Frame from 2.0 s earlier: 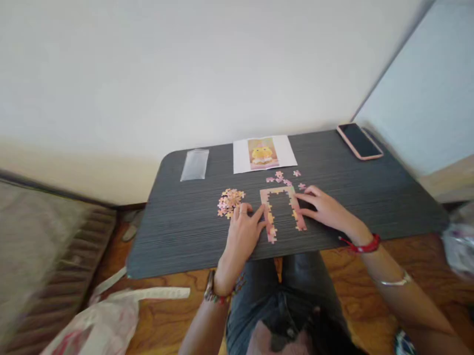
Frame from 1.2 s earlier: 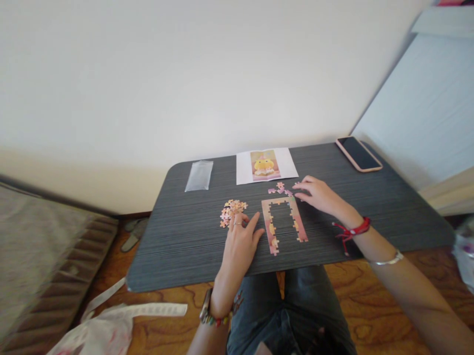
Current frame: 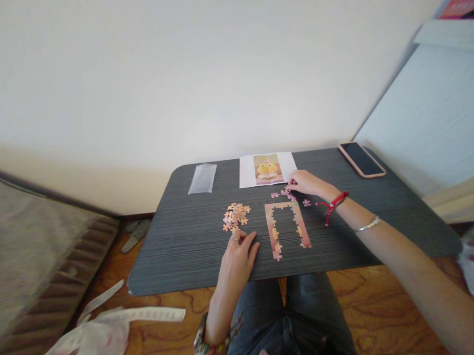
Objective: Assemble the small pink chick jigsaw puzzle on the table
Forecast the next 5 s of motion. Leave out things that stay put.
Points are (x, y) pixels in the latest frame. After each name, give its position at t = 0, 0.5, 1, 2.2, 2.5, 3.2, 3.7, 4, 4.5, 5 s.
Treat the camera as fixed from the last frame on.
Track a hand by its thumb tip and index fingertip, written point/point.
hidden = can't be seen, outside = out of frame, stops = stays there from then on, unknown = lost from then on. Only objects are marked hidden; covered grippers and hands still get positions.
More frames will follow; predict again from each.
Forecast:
pink jigsaw edge piece: (287, 188) (293, 189) (291, 189) (308, 247) stops
left hand: (255, 243)/(256, 234) (256, 242)/(259, 234) (257, 241)/(259, 233) (298, 252)/(301, 247) (300, 252)/(303, 251) (301, 252)/(302, 252) (274, 246)/(276, 235) (266, 242)/(266, 222) stops
right hand: (287, 188)/(291, 191) (294, 189)/(291, 191) (294, 191)/(293, 193) (309, 245)/(311, 245) (308, 246)/(309, 246) (310, 252)/(306, 247) (314, 252)/(305, 244) (310, 233)/(301, 216) (305, 236)/(295, 218) (305, 230)/(296, 215)

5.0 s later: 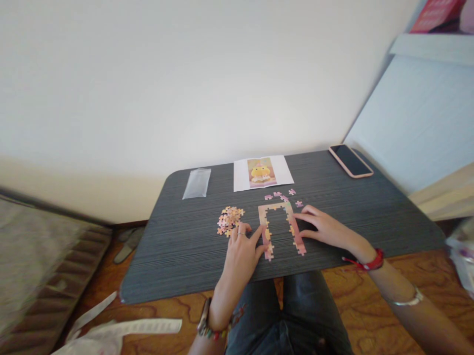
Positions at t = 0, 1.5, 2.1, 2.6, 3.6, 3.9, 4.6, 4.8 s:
pink jigsaw corner piece: (268, 197) (268, 197) (268, 197) (279, 218) (302, 252) stops
left hand: (264, 243)/(264, 226) (255, 252)/(257, 243) (251, 253)/(253, 244) (270, 241)/(267, 229) (297, 256)/(298, 253) (298, 260)/(300, 256) stops
right hand: (299, 232)/(290, 216) (297, 198)/(293, 196) (269, 199)/(270, 201) (280, 215)/(284, 216) (308, 256)/(300, 251) (310, 260)/(302, 256) stops

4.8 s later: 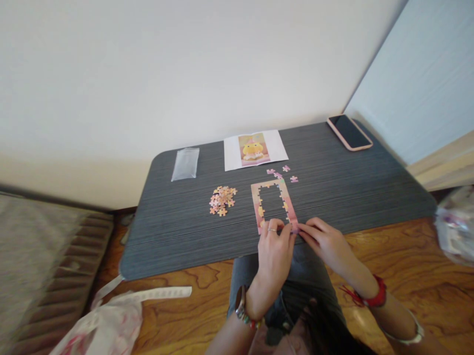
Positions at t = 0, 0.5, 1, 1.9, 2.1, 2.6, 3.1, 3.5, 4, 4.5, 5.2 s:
pink jigsaw edge piece: (286, 169) (286, 169) (286, 169) (286, 169) (285, 167) (287, 169) (284, 204) (284, 208) (281, 215) (287, 230) (288, 230)
left hand: (292, 234)/(292, 228) (292, 233)/(295, 231) (288, 232)/(290, 224) (256, 218)/(257, 211) (252, 219)/(254, 214) (250, 221)/(254, 216) (280, 220)/(277, 207) (282, 216)/(281, 209) (281, 222)/(279, 215) (284, 234)/(285, 230) (284, 234)/(286, 230)
right hand: (302, 234)/(295, 232) (301, 234)/(294, 231) (302, 230)/(294, 222) (297, 176)/(293, 178) (286, 169)/(284, 171) (289, 170)/(291, 171) (285, 209)/(286, 208) (287, 212)/(289, 212) (289, 219)/(282, 215) (293, 234)/(288, 232) (295, 235)/(288, 233)

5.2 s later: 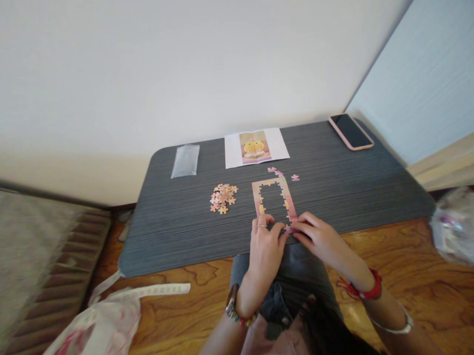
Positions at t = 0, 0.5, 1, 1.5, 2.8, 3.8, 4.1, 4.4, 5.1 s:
pink jigsaw edge piece: (278, 174) (278, 174) (278, 174) (278, 174) (278, 174) (287, 169) (289, 203) (281, 231) (281, 232)
left hand: (284, 233)/(286, 229) (284, 233)/(285, 228) (283, 232)/(286, 231) (283, 231)/(285, 230) (260, 223)/(262, 219) (256, 224)/(258, 219) (267, 226)/(268, 216) (276, 235)/(279, 230) (275, 236)/(279, 231)
right hand: (295, 234)/(288, 231) (296, 235)/(289, 232) (299, 238)/(290, 235) (299, 239)/(290, 235) (276, 174)/(279, 175) (291, 167)/(291, 169) (294, 205)/(293, 204) (286, 232)/(287, 231) (286, 234)/(284, 232)

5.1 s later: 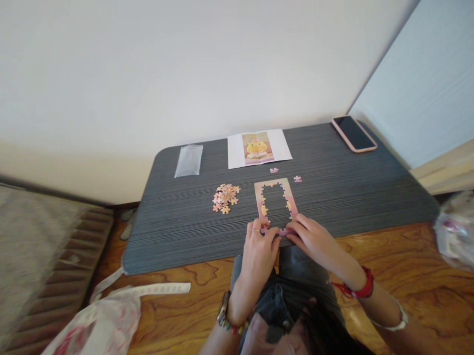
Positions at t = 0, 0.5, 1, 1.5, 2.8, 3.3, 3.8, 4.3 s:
pink jigsaw edge piece: (298, 178) (298, 178) (298, 178) (297, 179) (274, 232) stops
left hand: (277, 237)/(280, 232) (278, 235)/(281, 232) (274, 234)/(277, 227) (262, 228)/(265, 221) (268, 238)/(273, 231) (269, 237)/(273, 232) (270, 236)/(274, 232) (267, 241)/(272, 234)
right hand: (288, 235)/(286, 233) (297, 241)/(286, 235) (301, 236)/(289, 232) (300, 181)/(296, 179) (276, 236)/(279, 234) (277, 235)/(278, 234) (278, 235)/(279, 235) (289, 247)/(278, 234)

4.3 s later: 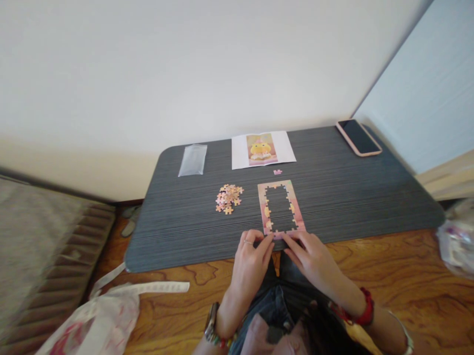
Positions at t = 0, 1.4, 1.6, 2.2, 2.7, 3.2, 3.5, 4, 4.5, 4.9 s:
pink jigsaw piece: (278, 172) (278, 172) (278, 172) (280, 175) (275, 239) (272, 237) stops
left hand: (269, 242)/(274, 236) (256, 233)/(260, 225) (251, 228)/(255, 220) (249, 230)/(252, 224) (269, 244)/(270, 236) (267, 241)/(268, 237) (265, 241)/(267, 236) (264, 240)/(267, 234) (265, 241)/(268, 237) (267, 241)/(270, 238)
right hand: (290, 249)/(280, 236) (311, 200)/(304, 197) (298, 180)/(294, 179) (279, 178)/(276, 169) (279, 241)/(279, 241) (278, 240)/(275, 238) (280, 242)/(275, 239) (284, 247)/(274, 241) stops

